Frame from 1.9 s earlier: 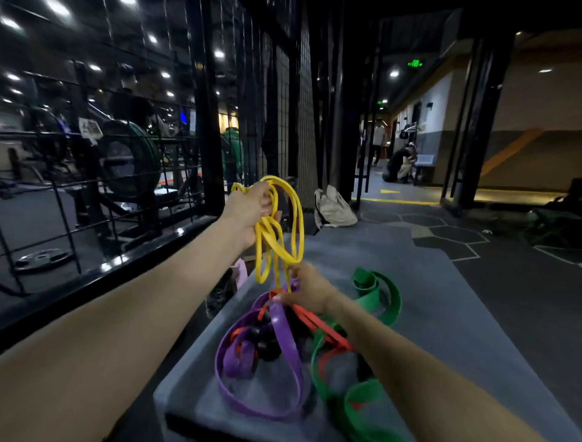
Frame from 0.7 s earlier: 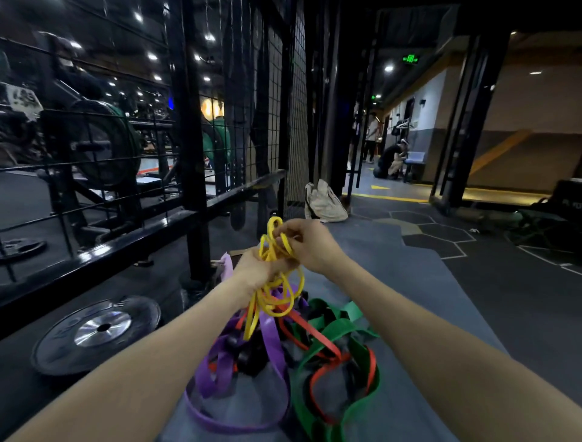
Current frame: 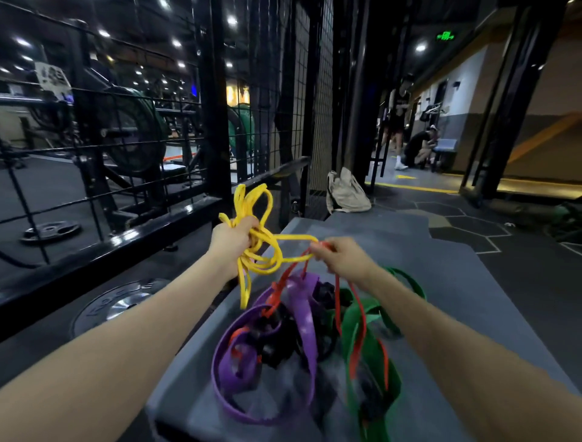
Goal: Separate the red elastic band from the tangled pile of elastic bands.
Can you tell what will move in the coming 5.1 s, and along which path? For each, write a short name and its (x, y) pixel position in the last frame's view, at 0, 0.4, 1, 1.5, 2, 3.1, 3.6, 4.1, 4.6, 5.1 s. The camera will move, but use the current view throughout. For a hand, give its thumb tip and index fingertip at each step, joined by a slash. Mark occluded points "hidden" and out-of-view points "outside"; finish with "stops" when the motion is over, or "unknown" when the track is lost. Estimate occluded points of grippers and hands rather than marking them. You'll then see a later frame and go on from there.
yellow elastic band: (257, 237) (289, 210) (280, 229) (278, 255) (300, 278) (340, 345) (328, 323) (350, 328) (346, 312) (341, 317)
red elastic band: (336, 296) (365, 233) (313, 279) (345, 299) (363, 338) (400, 399) (402, 348) stops
green elastic band: (368, 342) (368, 342) (368, 342) (368, 342) (368, 342) (368, 342) (394, 350) (411, 343) (423, 353) (419, 347)
left hand: (258, 222)/(252, 231) (286, 198)/(280, 208) (277, 215)/(272, 225) (273, 238)/(271, 251) (303, 259)/(305, 266) (350, 337)/(350, 349) (330, 297)/(328, 303) (374, 303)/(350, 318) (380, 307)/(353, 307) (359, 287)/(350, 294)
right hand: (307, 245)/(315, 264) (346, 151)/(346, 172) (351, 235)/(363, 251) (386, 315)/(386, 311) (385, 349)/(379, 334) (419, 374)/(398, 371) (358, 316)/(378, 330) (378, 307)/(396, 316) (383, 277)/(385, 284) (399, 267)/(402, 268)

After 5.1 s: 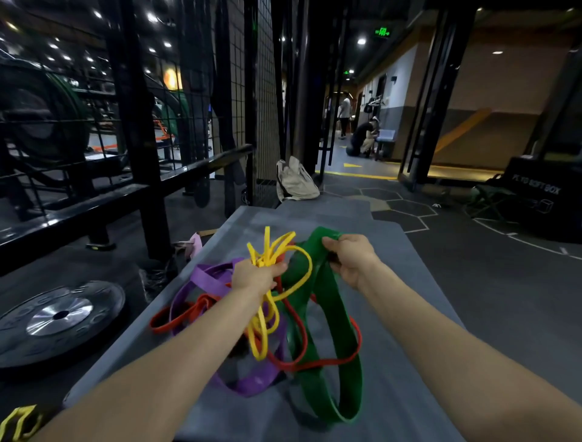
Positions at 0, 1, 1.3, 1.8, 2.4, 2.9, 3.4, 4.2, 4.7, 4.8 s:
yellow elastic band: (269, 292) (272, 309) (271, 319) (264, 306) (246, 293) (228, 213) (176, 222) (181, 249) (222, 290) (223, 292)
red elastic band: (291, 314) (291, 314) (291, 314) (291, 314) (291, 314) (291, 314) (215, 310) (259, 275) (261, 312) (262, 321)
green elastic band: (326, 305) (343, 310) (349, 298) (342, 294) (354, 315) (337, 319) stops
left hand: (286, 262)/(277, 269) (294, 292)/(273, 296) (291, 298)/(274, 301) (280, 295)/(270, 302) (272, 263)/(260, 272) (236, 171)/(237, 187) (185, 179)/(186, 194) (201, 218)/(189, 230) (231, 257)/(227, 267) (232, 260)/(229, 267)
right hand: (321, 242)/(322, 241) (326, 299)/(334, 277) (306, 313)/(297, 295) (344, 270)/(345, 274) (379, 283)/(381, 281) (269, 265)/(257, 255) (225, 278)/(208, 278) (330, 228)/(332, 228) (311, 302)/(312, 280) (295, 303)/(293, 273)

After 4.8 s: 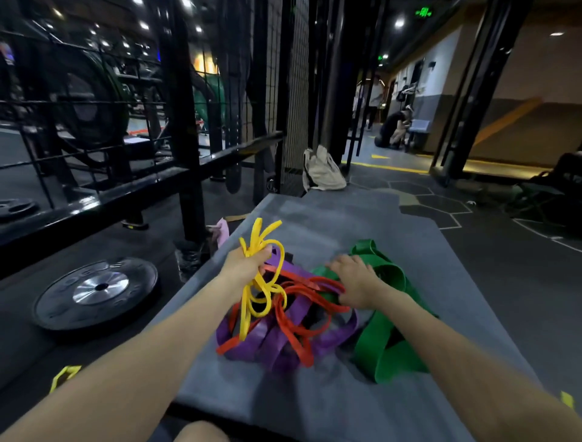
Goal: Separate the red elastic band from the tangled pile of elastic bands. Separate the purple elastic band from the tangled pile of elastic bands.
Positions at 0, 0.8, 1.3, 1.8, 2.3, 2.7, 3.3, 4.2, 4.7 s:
yellow elastic band: (260, 279) (263, 254) (262, 255) (269, 270) (267, 265) (282, 264) (345, 246) (413, 250) (409, 253)
red elastic band: (296, 310) (314, 271) (309, 276) (297, 318) (323, 291) (353, 296) (335, 334) stops
left hand: (269, 247)/(266, 254) (273, 222)/(272, 234) (274, 221)/(267, 234) (277, 232)/(275, 243) (280, 226)/(282, 237) (292, 220)/(294, 235) (362, 216)/(356, 223) (422, 244)/(405, 248) (388, 255)/(386, 251)
right hand: (331, 295)/(328, 264) (359, 223)/(352, 225) (409, 249)/(403, 255) (309, 330)/(296, 299) (347, 274)/(341, 271) (399, 272)/(396, 278) (392, 255)/(393, 242) (426, 254)/(430, 251) (410, 259)/(411, 255)

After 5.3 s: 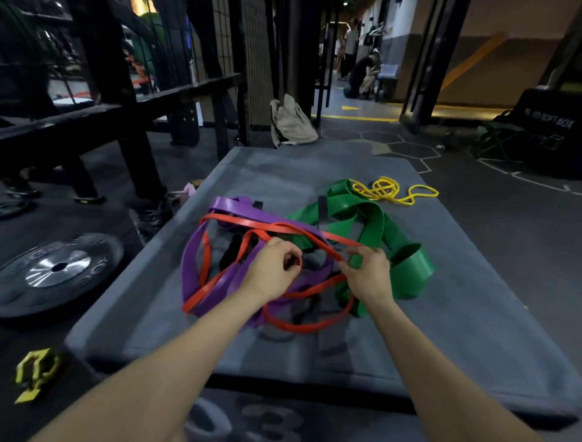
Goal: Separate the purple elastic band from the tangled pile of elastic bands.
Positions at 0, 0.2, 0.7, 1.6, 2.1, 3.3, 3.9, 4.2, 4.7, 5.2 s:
red elastic band: (286, 239) (287, 237) (291, 234) (292, 240) (287, 246) (274, 239) (308, 235) (290, 237) (216, 250) (199, 264)
purple elastic band: (232, 264) (232, 264) (232, 264) (243, 263) (236, 269) (204, 302) (204, 302) (204, 302) (224, 291) (216, 267)
left hand: (295, 267)/(300, 257) (297, 263)/(302, 254) (266, 238)/(263, 227) (260, 261)/(249, 247) (251, 289)/(246, 263) (246, 246)/(238, 252) (258, 250)/(244, 243) (290, 257)/(297, 248) (195, 212)/(199, 219) (181, 232)/(179, 233)
right hand: (340, 262)/(348, 251) (332, 266)/(362, 261) (323, 227)/(320, 206) (334, 256)/(338, 234) (317, 253)/(323, 234) (266, 259)/(254, 247) (298, 188)/(292, 203) (269, 199)/(267, 215) (275, 293)/(270, 278) (269, 244)/(270, 249)

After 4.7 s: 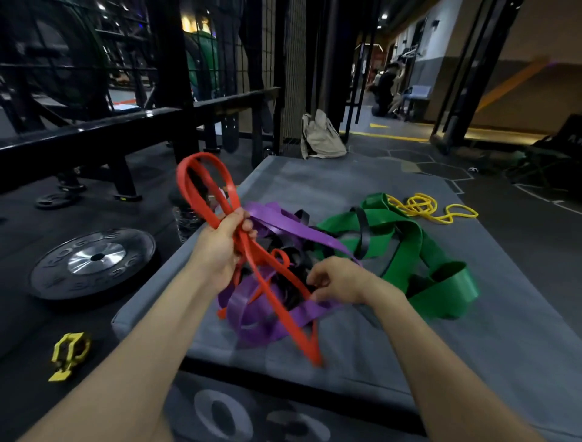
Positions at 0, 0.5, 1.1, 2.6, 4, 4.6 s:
red elastic band: (250, 251) (235, 263) (242, 267) (246, 268) (273, 257) (280, 259)
purple elastic band: (268, 287) (265, 262) (264, 268) (289, 288) (304, 271) (304, 271)
left hand: (244, 209)/(249, 215) (228, 227)/(228, 228) (230, 253)/(227, 244) (240, 251)/(237, 248) (207, 226)/(208, 238) (252, 273)/(214, 291)
right hand: (311, 297)/(306, 282) (310, 247)/(310, 252) (319, 258)/(302, 246) (300, 264)/(276, 254) (332, 246)/(331, 249) (335, 242)/(336, 250)

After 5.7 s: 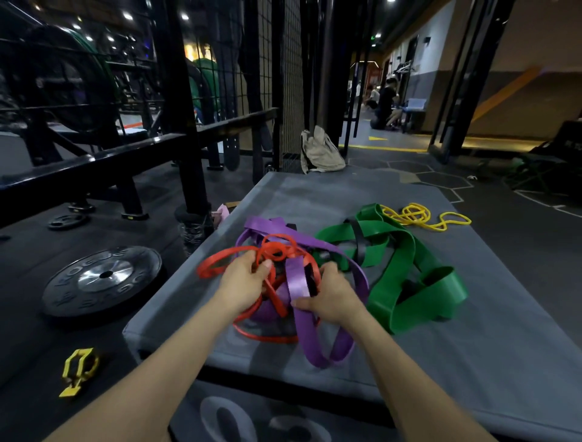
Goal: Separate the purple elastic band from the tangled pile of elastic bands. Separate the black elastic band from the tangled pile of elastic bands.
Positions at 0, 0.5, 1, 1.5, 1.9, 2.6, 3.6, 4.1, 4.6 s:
red elastic band: (271, 273) (269, 249) (258, 308) stops
purple elastic band: (302, 287) (287, 239) (289, 270) (310, 244) stops
green elastic band: (400, 262) (400, 262) (400, 262) (400, 262) (404, 265) (397, 258) (397, 286) (397, 277) (384, 233)
black elastic band: (309, 278) (309, 278) (309, 278) (330, 262) (331, 253) (319, 201) (394, 258) (395, 262) (366, 235)
left hand: (267, 260)/(269, 266) (214, 191)/(214, 208) (297, 224)/(296, 219) (334, 218)/(325, 233) (327, 217)/(329, 221) (313, 157)/(321, 158) (379, 250)/(377, 240) (377, 257)/(367, 241) (331, 184)/(331, 166)
right hand: (293, 301)/(317, 277) (329, 225)/(327, 221) (348, 245)/(348, 246) (345, 249)/(341, 234) (356, 240)/(350, 207) (358, 209)/(349, 179) (412, 220)/(415, 226) (413, 221)/(415, 234) (423, 210)/(418, 224)

